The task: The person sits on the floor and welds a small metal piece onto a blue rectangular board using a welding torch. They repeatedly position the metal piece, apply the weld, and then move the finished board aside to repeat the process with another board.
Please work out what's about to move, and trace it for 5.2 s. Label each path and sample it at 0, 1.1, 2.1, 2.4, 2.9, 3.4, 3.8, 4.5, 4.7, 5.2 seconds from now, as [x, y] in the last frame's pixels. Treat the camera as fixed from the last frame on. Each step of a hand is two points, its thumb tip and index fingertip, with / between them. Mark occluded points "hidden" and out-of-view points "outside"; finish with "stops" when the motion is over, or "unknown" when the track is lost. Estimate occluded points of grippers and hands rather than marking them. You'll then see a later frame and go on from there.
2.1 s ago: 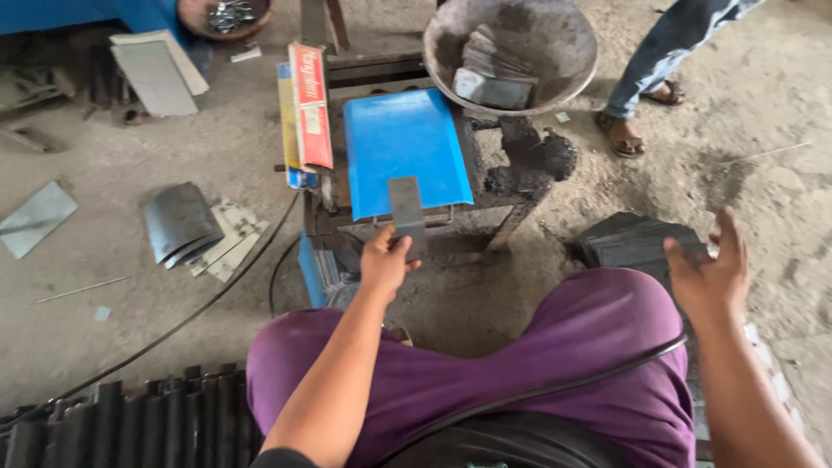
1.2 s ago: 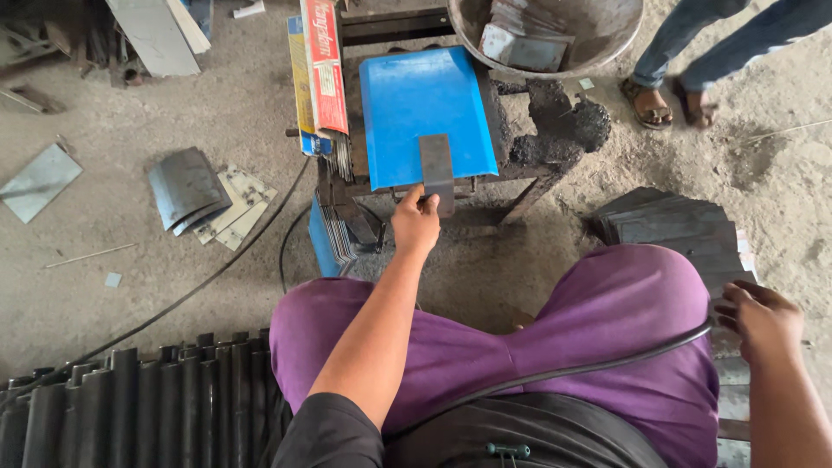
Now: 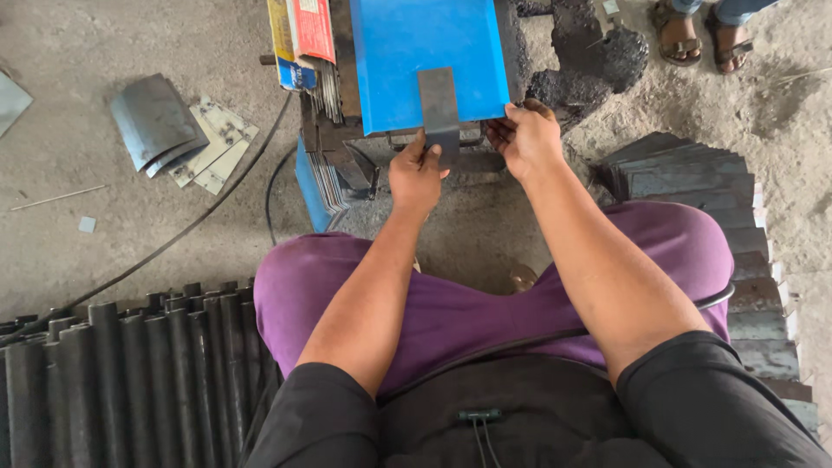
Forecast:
left hand: [436, 148]/[423, 130] [437, 152]/[427, 135] [434, 153]/[426, 137] [434, 154]/[430, 137] [438, 154]/[428, 139] [437, 153]/[428, 137] [438, 155]/[432, 136] [437, 153]/[423, 152] [439, 153]/[424, 174] [436, 152]/[421, 179]
right hand: [511, 108]/[525, 99] [511, 117]/[523, 110] [591, 106]/[589, 106] [602, 101]/[600, 101] [558, 119]/[556, 117] [534, 118]/[548, 111] [721, 182]/[759, 176] [700, 264]/[680, 263] [728, 246]/[708, 245] outside/[826, 108]

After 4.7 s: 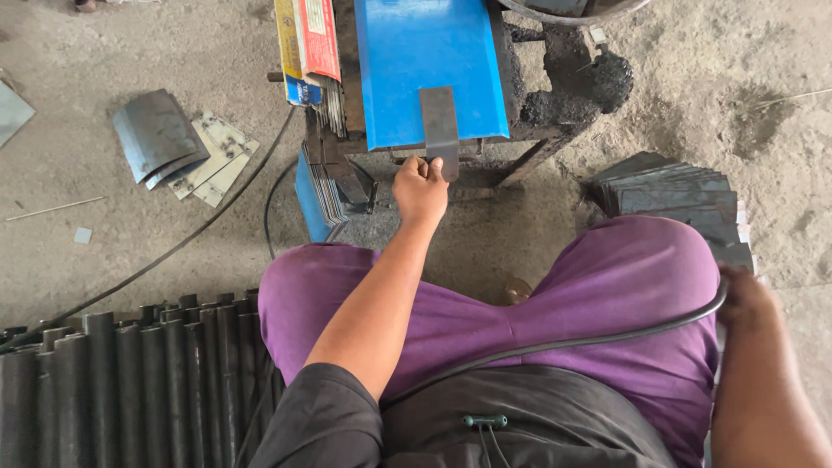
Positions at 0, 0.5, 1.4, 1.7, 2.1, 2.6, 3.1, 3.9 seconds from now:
black welding electrode holder with cable: hidden hidden [598, 106] [584, 109] [586, 125] [577, 115] [496, 143] [502, 139]
right hand: [719, 257]/[700, 256] outside/[814, 126] [565, 140]/[617, 100] [554, 147]/[603, 105] [560, 166]/[607, 122] [544, 169]/[596, 121] [484, 206]/[517, 146] [488, 204]/[518, 144]

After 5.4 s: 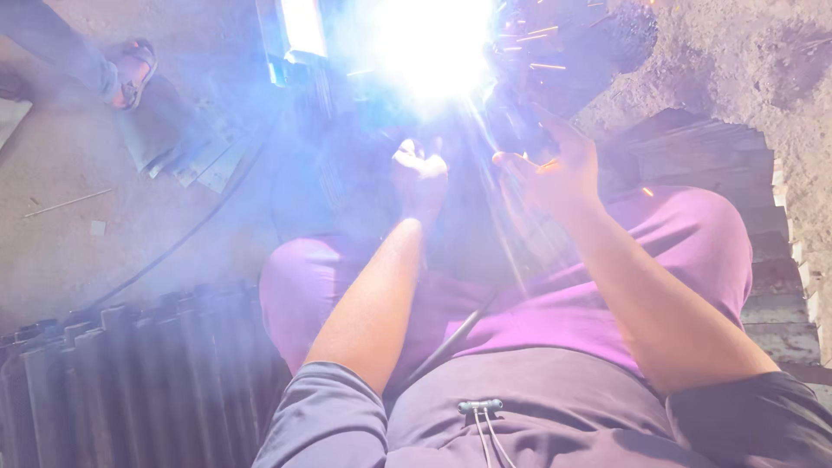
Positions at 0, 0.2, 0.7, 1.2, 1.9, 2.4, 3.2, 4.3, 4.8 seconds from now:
bent gray metal strip: hidden hidden hidden [432, 107] [432, 108] [435, 104] [436, 106] [459, 86] [468, 80]
black welding electrode holder with cable: [512, 109] [512, 108] [516, 111] [509, 107] [504, 107] [522, 103] [505, 105] [573, 94] [487, 122]
left hand: [435, 150]/[427, 157] [435, 153]/[431, 151] [439, 137]/[425, 160] [438, 139]/[428, 161] [439, 142]/[428, 156] [441, 139]/[427, 153] [439, 142]/[429, 158] [455, 127]/[440, 142] [460, 132]/[446, 156]
right hand: [500, 157]/[525, 104] [499, 155]/[524, 101] [502, 156]/[523, 106] [489, 166]/[525, 109] [492, 166]/[515, 101] [512, 143]/[524, 101] [503, 162]/[518, 117] [583, 111]/[601, 61] [505, 164]/[494, 126]

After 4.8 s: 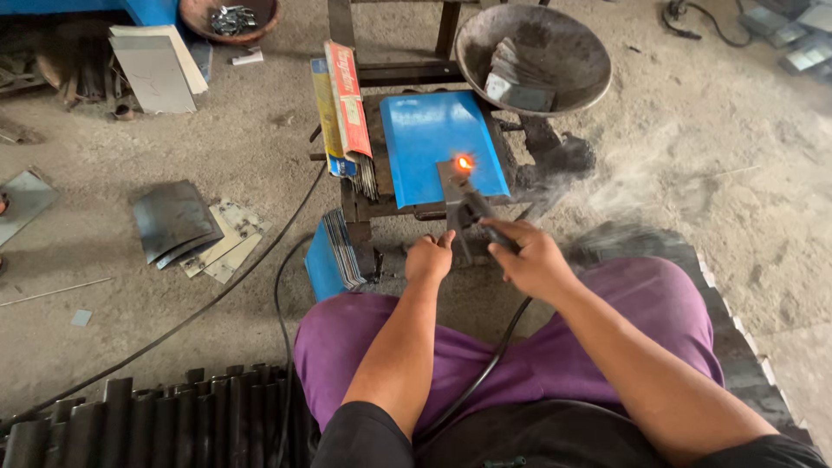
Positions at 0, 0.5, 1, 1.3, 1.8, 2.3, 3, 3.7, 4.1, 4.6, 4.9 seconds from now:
black welding electrode holder with cable: [481, 218] [450, 232] [455, 236] [458, 239] [459, 237] [458, 230] [457, 220] [462, 210] [470, 210] [468, 213] [529, 184]
left hand: [449, 233]/[436, 254] [449, 250]/[438, 249] [451, 249]/[441, 239] [452, 249]/[442, 233] [451, 247]/[444, 244] [451, 234]/[443, 245] [459, 238]/[444, 251] [470, 276]/[452, 227] [477, 280]/[462, 229] [473, 280]/[456, 228] [453, 281]/[456, 231]
right hand: [496, 249]/[486, 221] [463, 262]/[449, 240] [461, 259]/[450, 241] [458, 259]/[453, 245] [462, 263]/[455, 248] [466, 263]/[458, 245] [467, 246]/[462, 224] [473, 238]/[469, 216] [474, 234]/[473, 215] [475, 235]/[473, 214] [539, 202]/[538, 172]

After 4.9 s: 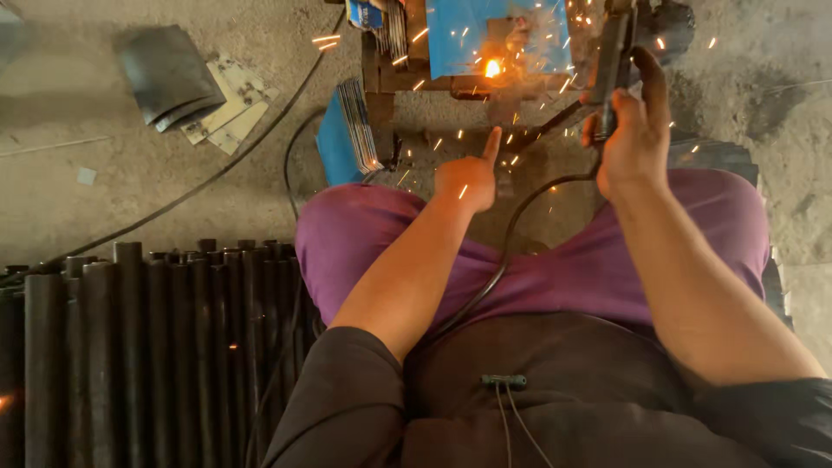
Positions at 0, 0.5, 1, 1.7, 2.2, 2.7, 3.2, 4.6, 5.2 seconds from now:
black welding electrode holder with cable: [611, 72] [568, 101] [554, 105] [560, 112] [558, 109] [563, 116] [555, 122] [562, 93] [563, 99]
left hand: [479, 187]/[492, 126] [479, 211]/[475, 155] [464, 216]/[458, 165] [457, 213]/[449, 166] [458, 212]/[452, 163] [463, 213]/[455, 163] [462, 213]/[457, 170] [461, 219]/[452, 174] [451, 218]/[440, 197]
right hand: [618, 100]/[628, 54] [553, 134]/[581, 103] [534, 132]/[564, 102] [540, 130]/[568, 97] [539, 136]/[565, 103] [540, 135]/[567, 101] [533, 141]/[556, 109] [541, 116]/[568, 94] [537, 116]/[568, 90]

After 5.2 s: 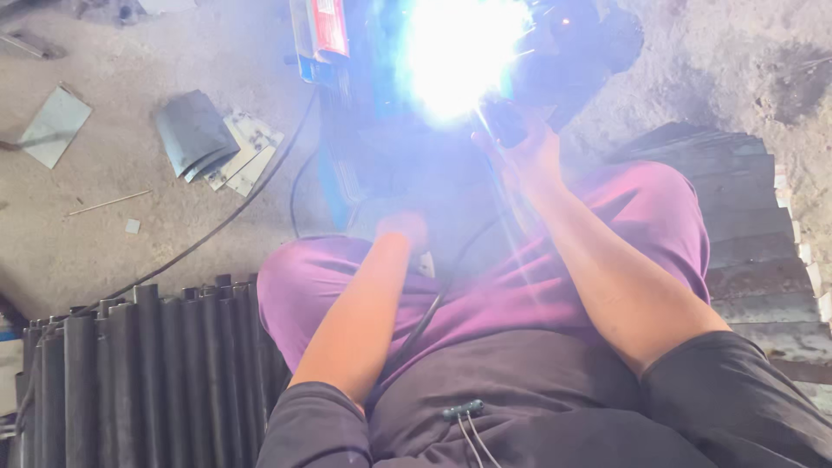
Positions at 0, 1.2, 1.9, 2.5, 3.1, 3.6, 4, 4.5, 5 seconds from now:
black welding electrode holder with cable: [502, 117] [489, 110] [491, 114] [484, 114] [600, 80] [626, 93] [629, 90] [626, 96] [601, 111]
thin welding rod: hidden hidden hidden hidden hidden hidden [325, 119] [327, 129] [175, 352]
left hand: [432, 238]/[423, 219] [437, 238]/[427, 210] [439, 237]/[427, 202] [439, 237]/[427, 201] [427, 208]/[406, 189] [329, 140]/[326, 148] [332, 138]/[329, 142] [335, 160]/[333, 165] [48, 412]/[57, 384]
right hand: [476, 137]/[508, 107] [472, 144]/[501, 108] [473, 144]/[504, 108] [470, 148]/[499, 110] [655, 80]/[585, 87] [600, 112]/[633, 93] [599, 122]/[625, 108] [598, 128]/[612, 111] [587, 143]/[602, 97]

